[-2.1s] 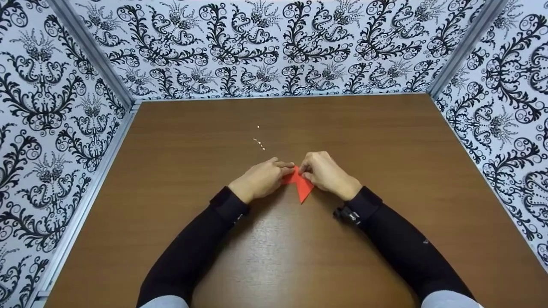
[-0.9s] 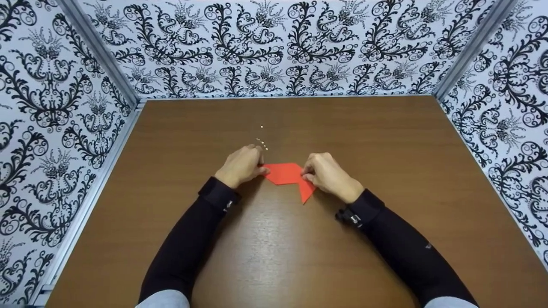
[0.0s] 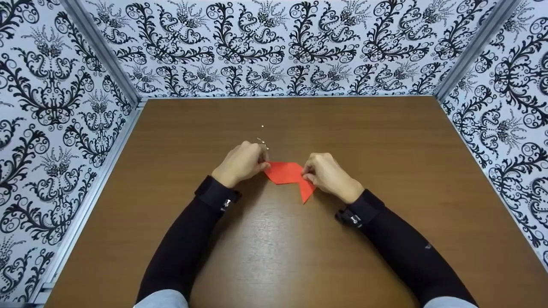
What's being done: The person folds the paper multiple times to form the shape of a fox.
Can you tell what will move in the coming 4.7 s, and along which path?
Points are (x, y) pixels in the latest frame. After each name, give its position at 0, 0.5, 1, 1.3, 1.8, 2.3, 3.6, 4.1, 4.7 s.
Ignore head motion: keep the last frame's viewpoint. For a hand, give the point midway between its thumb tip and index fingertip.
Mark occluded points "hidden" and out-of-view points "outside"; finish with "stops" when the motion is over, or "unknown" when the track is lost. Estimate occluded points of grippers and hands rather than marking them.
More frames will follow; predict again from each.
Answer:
red origami paper: (291, 176) (294, 177) (298, 179) (300, 179) (302, 181) (302, 181) (300, 185) stops
left hand: (269, 167) (279, 174) (287, 184) (290, 189) (295, 191) stops

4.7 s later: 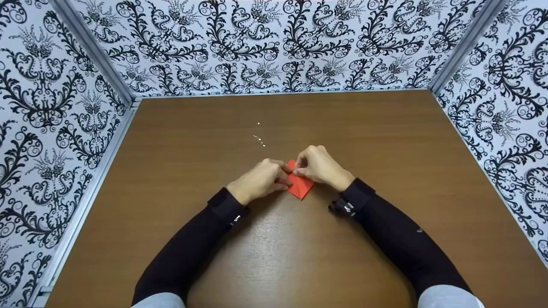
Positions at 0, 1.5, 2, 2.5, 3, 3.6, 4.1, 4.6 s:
left hand: (291, 190) (290, 166) (288, 168) (285, 173) (283, 177) (280, 179) (275, 185) (273, 187)

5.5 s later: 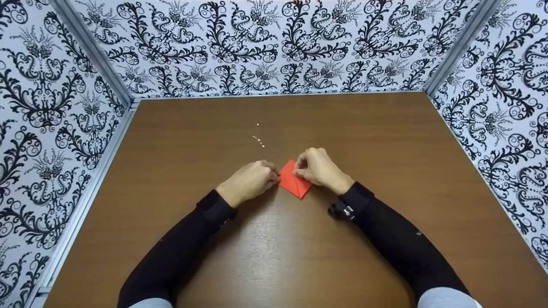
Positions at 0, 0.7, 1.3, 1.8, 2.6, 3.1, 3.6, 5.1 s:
red origami paper: (293, 180) (292, 178) (290, 177) (291, 178) (290, 177) (290, 175) (288, 167) (296, 144)
left hand: (280, 185) (279, 185) (284, 169) (293, 160) (296, 162) (296, 160) (290, 150) (293, 146)
right hand: (296, 174) (299, 191) (299, 191) (299, 192) (299, 192) (297, 191) (298, 182) (321, 150)

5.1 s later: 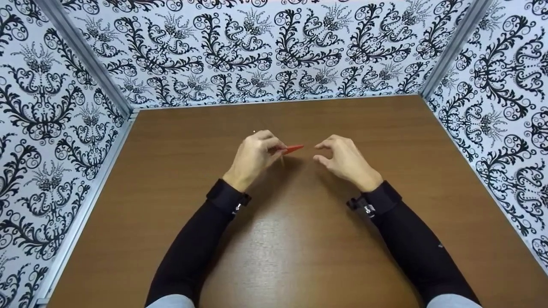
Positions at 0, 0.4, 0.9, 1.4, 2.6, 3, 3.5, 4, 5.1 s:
red origami paper: (290, 150) (294, 161) (294, 165) (294, 166) (286, 167) stops
left hand: (287, 152) (292, 170) (289, 186) (285, 176) (273, 160) (283, 176) (290, 182) (290, 183) (268, 168)
right hand: (317, 156) (321, 153) (320, 155) (319, 156) (297, 177) stops

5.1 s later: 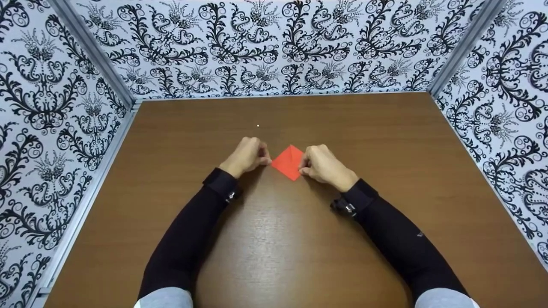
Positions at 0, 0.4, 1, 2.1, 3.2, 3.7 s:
left hand: (272, 164) (272, 163) (285, 173) (284, 180) stops
right hand: (301, 173) (301, 173) (301, 173) (295, 180) (311, 163) (315, 160)

